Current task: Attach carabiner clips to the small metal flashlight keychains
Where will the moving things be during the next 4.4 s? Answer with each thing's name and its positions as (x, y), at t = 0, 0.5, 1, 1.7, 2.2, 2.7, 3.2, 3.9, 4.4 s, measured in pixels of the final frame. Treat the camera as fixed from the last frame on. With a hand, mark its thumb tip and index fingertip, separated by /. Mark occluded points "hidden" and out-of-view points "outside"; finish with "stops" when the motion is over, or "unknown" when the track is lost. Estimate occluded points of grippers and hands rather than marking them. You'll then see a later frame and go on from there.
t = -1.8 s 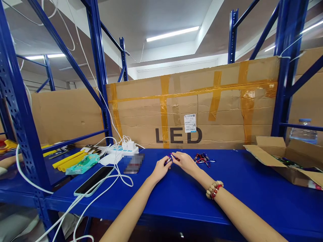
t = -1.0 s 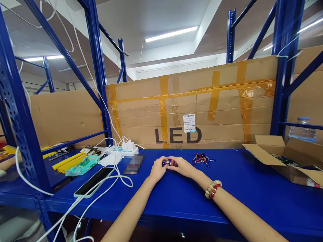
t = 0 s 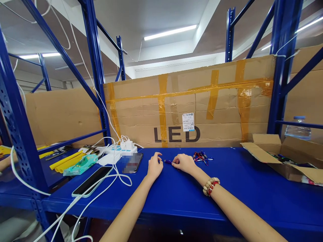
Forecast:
bunch of red and blue flashlight keychains and clips: (200, 157) (196, 156) (190, 156) (171, 163) (171, 168) (170, 167) (170, 168) (162, 162) (151, 164)
small blue metal flashlight keychain: (169, 162) (192, 162) hidden hidden hidden hidden (179, 161) (177, 157) (173, 155)
left hand: (159, 162)/(162, 156) (159, 160)/(160, 154) (160, 160)/(161, 155) (162, 163)/(166, 160) (167, 163)/(168, 164) (169, 163)/(170, 161) (171, 164)/(172, 162) (161, 164)/(166, 161) (160, 161)/(163, 159)
right hand: (174, 164)/(174, 163) (191, 156)/(196, 150) (187, 156)/(187, 153) (167, 166)/(168, 156) (174, 161)/(172, 160) (174, 160)/(170, 159) (178, 162)/(176, 161) (178, 160)/(176, 157) (176, 154)/(171, 154)

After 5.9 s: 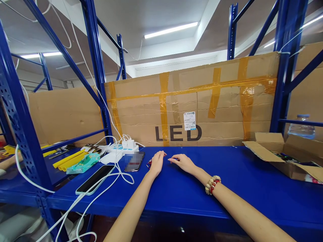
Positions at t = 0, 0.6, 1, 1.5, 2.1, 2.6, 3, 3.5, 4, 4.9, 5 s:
right hand: (169, 158)/(171, 164) (170, 159)/(169, 162) (169, 160)/(169, 164) (169, 159)/(168, 160) (168, 161)/(168, 162) (169, 161)/(168, 161) (170, 160)/(168, 161) (170, 157)/(167, 156) (171, 157)/(167, 156) (171, 158)/(168, 159) (170, 159)/(168, 161)

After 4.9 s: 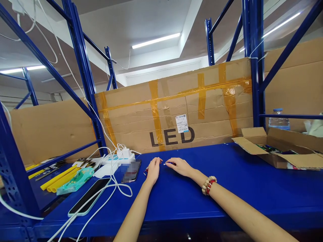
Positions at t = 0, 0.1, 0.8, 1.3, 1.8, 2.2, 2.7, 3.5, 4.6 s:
bunch of red and blue flashlight keychains and clips: (147, 169) (147, 169) (147, 170) (147, 170) (146, 170) (147, 170) (147, 170) (153, 164) (158, 166)
small blue metal flashlight keychain: (170, 163) (170, 164) (172, 162) (170, 163) (170, 163) (170, 163) (170, 164) (179, 158) (197, 154)
left hand: (159, 157)/(163, 162) (159, 157)/(163, 162) (158, 157)/(162, 162) (158, 157)/(162, 162) (157, 157)/(162, 162) (157, 157)/(162, 162) (157, 157)/(162, 162) (156, 164)/(157, 163) (163, 167)/(162, 170)
right hand: (167, 163)/(164, 165) (166, 164)/(164, 166) (166, 163)/(167, 165) (166, 164)/(164, 164) (167, 163)/(165, 163) (167, 163)/(166, 164) (167, 163)/(166, 166) (180, 159)/(177, 157) (202, 156)/(197, 157)

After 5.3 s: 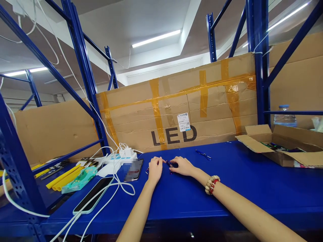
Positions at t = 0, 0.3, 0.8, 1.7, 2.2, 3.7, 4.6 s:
bunch of red and blue flashlight keychains and clips: (153, 167) (151, 169) (150, 169) (159, 163) stops
left hand: (162, 158)/(166, 163) (166, 163)/(169, 166) (170, 170)/(169, 168) (166, 160)/(163, 162) (165, 161)/(163, 162) stops
right hand: (170, 167)/(170, 163) (176, 167)/(171, 165) (177, 167)/(171, 166) (176, 164)/(171, 160) (177, 157)/(175, 155) (174, 149)/(177, 152) (175, 150)/(177, 151)

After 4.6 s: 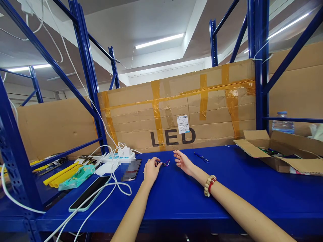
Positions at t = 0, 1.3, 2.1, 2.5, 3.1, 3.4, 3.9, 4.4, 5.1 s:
bunch of red and blue flashlight keychains and clips: (156, 164) (144, 170) stops
small blue metal flashlight keychain: (164, 164) (164, 163) (170, 162) (171, 163) (171, 164) (171, 163) (171, 164) (171, 165) (165, 161)
left hand: (161, 162)/(160, 162) (166, 164)/(166, 162) (155, 154)/(159, 157) (155, 155)/(159, 158) (154, 155)/(159, 158) (154, 154)/(159, 158) (154, 155)/(159, 158) (155, 154)/(159, 158) (164, 162)/(165, 159)
right hand: (174, 151)/(175, 153) (166, 161)/(167, 169) (167, 161)/(167, 166) (166, 162)/(168, 168) (167, 163)/(167, 167) (166, 164)/(166, 167) (166, 164)/(167, 167) (166, 165)/(166, 168) (169, 171)/(165, 159)

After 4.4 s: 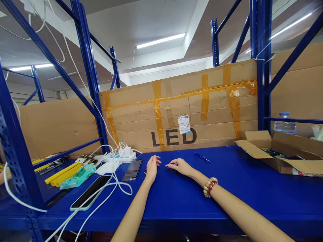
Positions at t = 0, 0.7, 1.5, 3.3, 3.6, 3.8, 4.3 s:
small blue metal flashlight keychain: (172, 165) (166, 161) (162, 155) (161, 165) (161, 166) (161, 167) hidden
left hand: (156, 154)/(160, 158) (165, 162)/(166, 159) (165, 158)/(164, 155) (162, 169)/(164, 168) stops
right hand: (167, 165)/(167, 168) (170, 171)/(166, 159) (174, 167)/(172, 167) (163, 164)/(163, 163) (164, 165)/(162, 165) (164, 165)/(163, 166) (171, 165)/(168, 161)

